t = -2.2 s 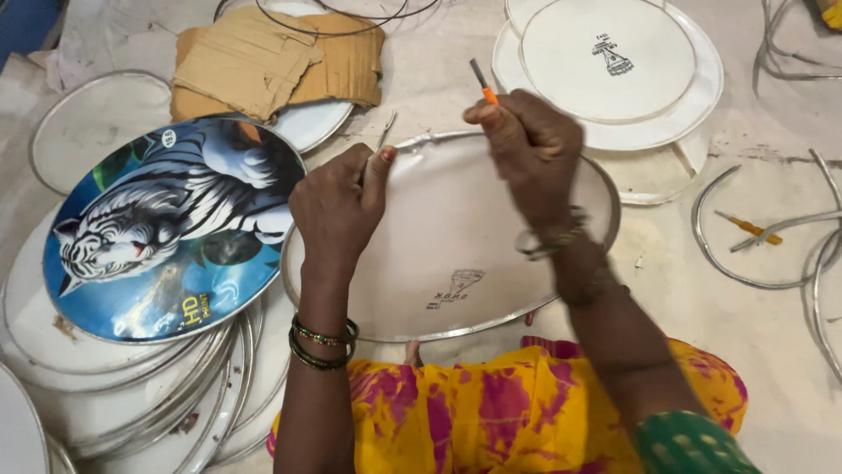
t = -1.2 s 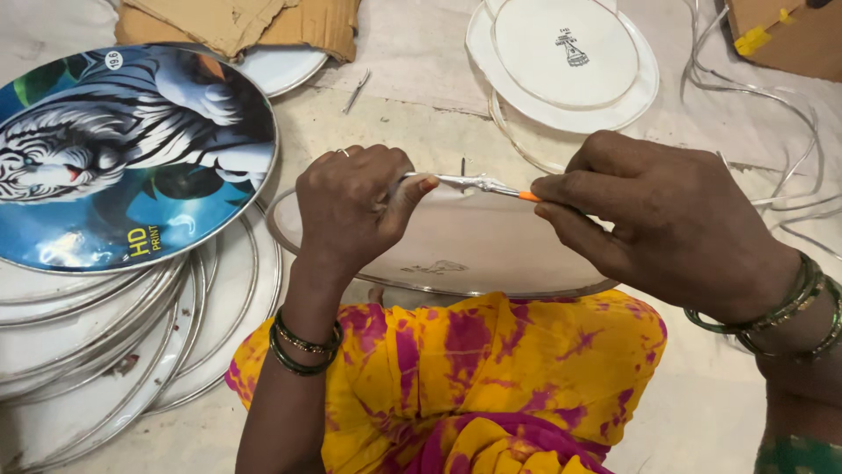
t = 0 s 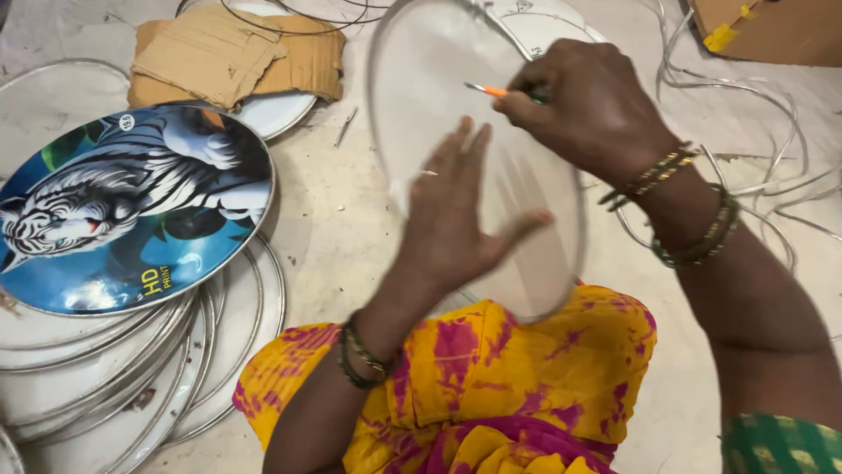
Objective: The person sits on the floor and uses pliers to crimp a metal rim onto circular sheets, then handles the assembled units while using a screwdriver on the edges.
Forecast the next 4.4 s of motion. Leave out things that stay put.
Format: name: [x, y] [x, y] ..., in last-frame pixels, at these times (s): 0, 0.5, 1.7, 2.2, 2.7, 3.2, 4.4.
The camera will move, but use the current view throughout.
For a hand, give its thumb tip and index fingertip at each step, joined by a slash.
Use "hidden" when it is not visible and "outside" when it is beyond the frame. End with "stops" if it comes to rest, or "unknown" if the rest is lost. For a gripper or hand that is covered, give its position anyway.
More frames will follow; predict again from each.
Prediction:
translucent drumhead with metal rim: [474, 158] [446, 179] [407, 253] [419, 241] [423, 238] [397, 232] [366, 232]
green and orange screwdriver: [504, 93] [534, 71] [558, 202] [551, 196] [533, 182] [510, 158] [448, 154]
left hand: [540, 219]/[475, 127] [422, 193]/[423, 154] [354, 301]/[373, 250] [362, 294]/[382, 240] [389, 288]/[397, 221] [379, 260]/[373, 204] [416, 164]/[379, 174]
right hand: [501, 107]/[516, 96] [538, 79]/[525, 59] [559, 221]/[557, 194] [550, 212]/[550, 188] [540, 198]/[545, 181] [515, 178]/[518, 162] [451, 179]/[452, 150]

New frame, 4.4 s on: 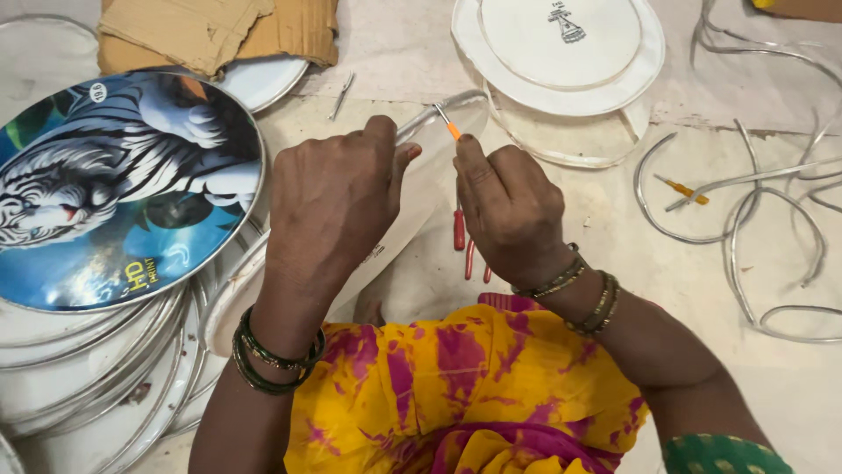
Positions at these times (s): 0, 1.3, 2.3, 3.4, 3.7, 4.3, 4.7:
translucent drumhead with metal rim: [362, 226] [387, 241] [373, 225] [378, 224] [374, 230] [348, 193] [324, 158]
green and orange screwdriver: [457, 134] [501, 140] [447, 157] [453, 121] [436, 121] [550, 89] [627, 90]
left hand: [418, 148]/[376, 159] [429, 177]/[394, 184] [389, 143]/[359, 165] [409, 138]/[374, 151] [405, 143]/[365, 158] [327, 88]/[296, 107] [283, 37]/[244, 8]
right hand: [459, 163]/[460, 131] [497, 154]/[498, 132] [436, 169]/[443, 148] [462, 154]/[458, 124] [441, 160]/[443, 122] [533, 108]/[545, 67] [612, 107]/[624, 73]

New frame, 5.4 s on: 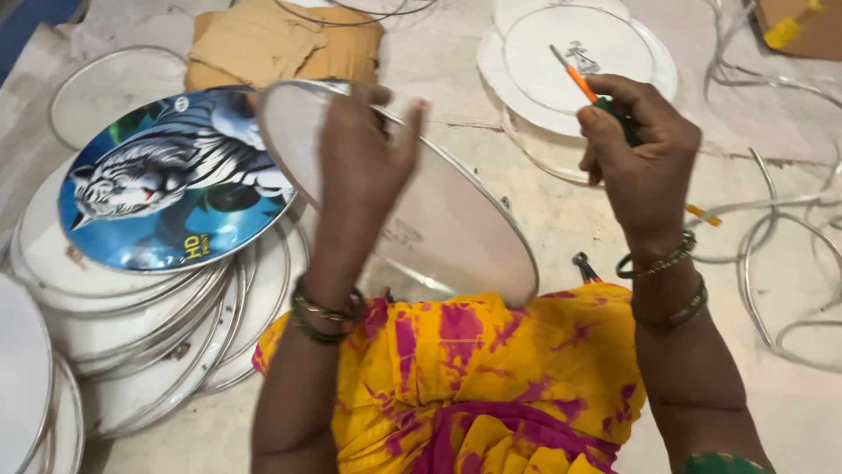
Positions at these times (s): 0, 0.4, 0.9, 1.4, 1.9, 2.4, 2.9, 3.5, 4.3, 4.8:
translucent drumhead with metal rim: [405, 198] [401, 206] [404, 214] [400, 209] [393, 206] [408, 266] [402, 267] [394, 265] stops
green and orange screwdriver: [592, 96] [552, 77] [475, 103] [479, 126] [473, 158] [476, 226] [435, 251] [422, 245] stops
left hand: [423, 108]/[387, 103] [492, 147]/[453, 123] [446, 167]/[449, 125] [350, 155]/[347, 149] [354, 148]/[353, 149] [363, 247]/[343, 234] [362, 253]/[341, 241] [363, 247]/[343, 237] stops
right hand: [584, 107]/[586, 85] [543, 92]/[544, 66] [475, 115]/[477, 106] [477, 134]/[481, 129] [471, 165]/[471, 150] [479, 242]/[464, 215] [457, 269]/[448, 247] [455, 267]/[437, 238] [453, 271]/[444, 238] [447, 269]/[441, 237]

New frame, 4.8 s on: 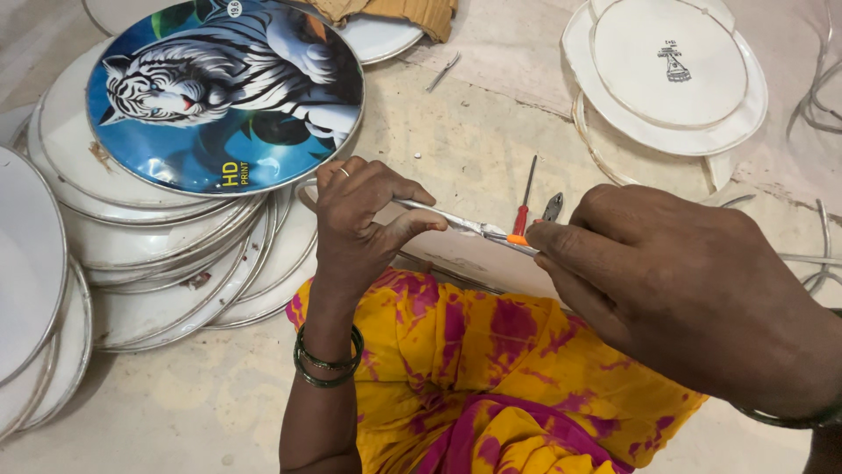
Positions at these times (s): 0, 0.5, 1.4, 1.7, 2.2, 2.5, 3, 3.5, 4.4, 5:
translucent drumhead with metal rim: [474, 250] [474, 246] [473, 255] [476, 223] [462, 184] [454, 178] [456, 185] [471, 209] [466, 208] [483, 229]
green and orange screwdriver: [521, 241] [514, 224] [499, 215] [536, 160] [492, 123] [470, 119] [467, 111] [483, 144] [508, 141] [494, 154]
left hand: [449, 224]/[424, 207] [443, 203]/[422, 197] [438, 203]/[415, 200] [448, 163]/[423, 167] [436, 105]/[404, 119] [425, 99]/[396, 116] [406, 102]/[384, 111] [407, 123]/[391, 127] [419, 121]/[402, 127] [427, 150]/[407, 150]
right hand: [556, 278]/[551, 240] [533, 244]/[535, 228] [509, 217]/[502, 228] [550, 171]/[539, 160] [491, 136]/[494, 111] [461, 135]/[471, 110] [476, 148]/[473, 111] [514, 175]/[498, 145] [513, 150]/[486, 127] [507, 165]/[512, 154]

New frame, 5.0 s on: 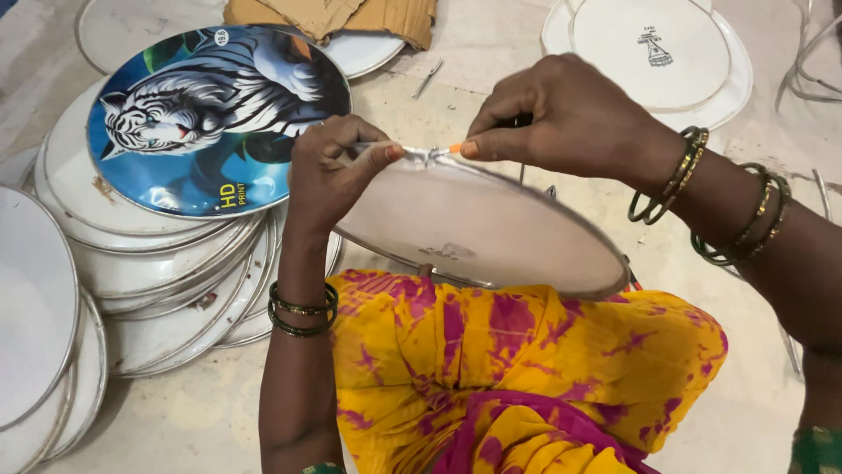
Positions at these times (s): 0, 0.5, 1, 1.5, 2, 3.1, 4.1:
translucent drumhead with metal rim: [463, 221] [463, 232] [474, 223] [460, 190] [455, 182] [476, 225] [407, 191]
green and orange screwdriver: [463, 147] [462, 163] [488, 143] [473, 114] [449, 102] [483, 147] hidden
left hand: [402, 150]/[384, 152] [396, 150]/[380, 151] [413, 144]/[402, 144] [414, 98]/[397, 119] [405, 93]/[386, 117] [406, 141]/[394, 145] [253, 156]/[263, 170]
right hand: [475, 157]/[482, 146] [475, 162]/[466, 176] [496, 153]/[499, 146] [467, 135]/[473, 109] [443, 123]/[448, 108] [481, 156]/[476, 148] unknown

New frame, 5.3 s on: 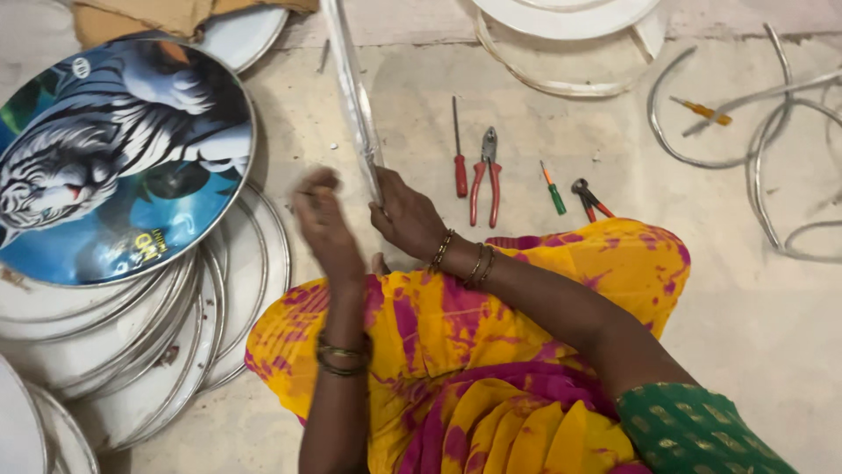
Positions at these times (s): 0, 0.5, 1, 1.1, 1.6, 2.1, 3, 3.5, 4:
translucent drumhead with metal rim: [351, 92] [279, 98] [290, 100] [295, 105] [305, 117] [270, 106] [222, 113] [204, 120] [265, 116]
red-handled combination pliers: [487, 175] [483, 160] [483, 160] [487, 161] [474, 168] [440, 291] [419, 281] [412, 287] [390, 286]
left hand: [326, 178]/[325, 165] [259, 108]/[202, 83] [271, 106]/[212, 75] [269, 102]/[212, 71] [268, 105]/[218, 75] [235, 127]/[167, 110] [198, 160]/[104, 149] [217, 192]/[123, 182] [232, 153]/[157, 138]
right hand: [369, 208]/[369, 165] [448, 169]/[456, 169] [474, 186]/[483, 172] [477, 181]/[493, 173] [487, 197]/[467, 195] [466, 313]/[460, 316] [469, 309]/[456, 318] [461, 297]/[455, 321] [433, 288]/[427, 308]

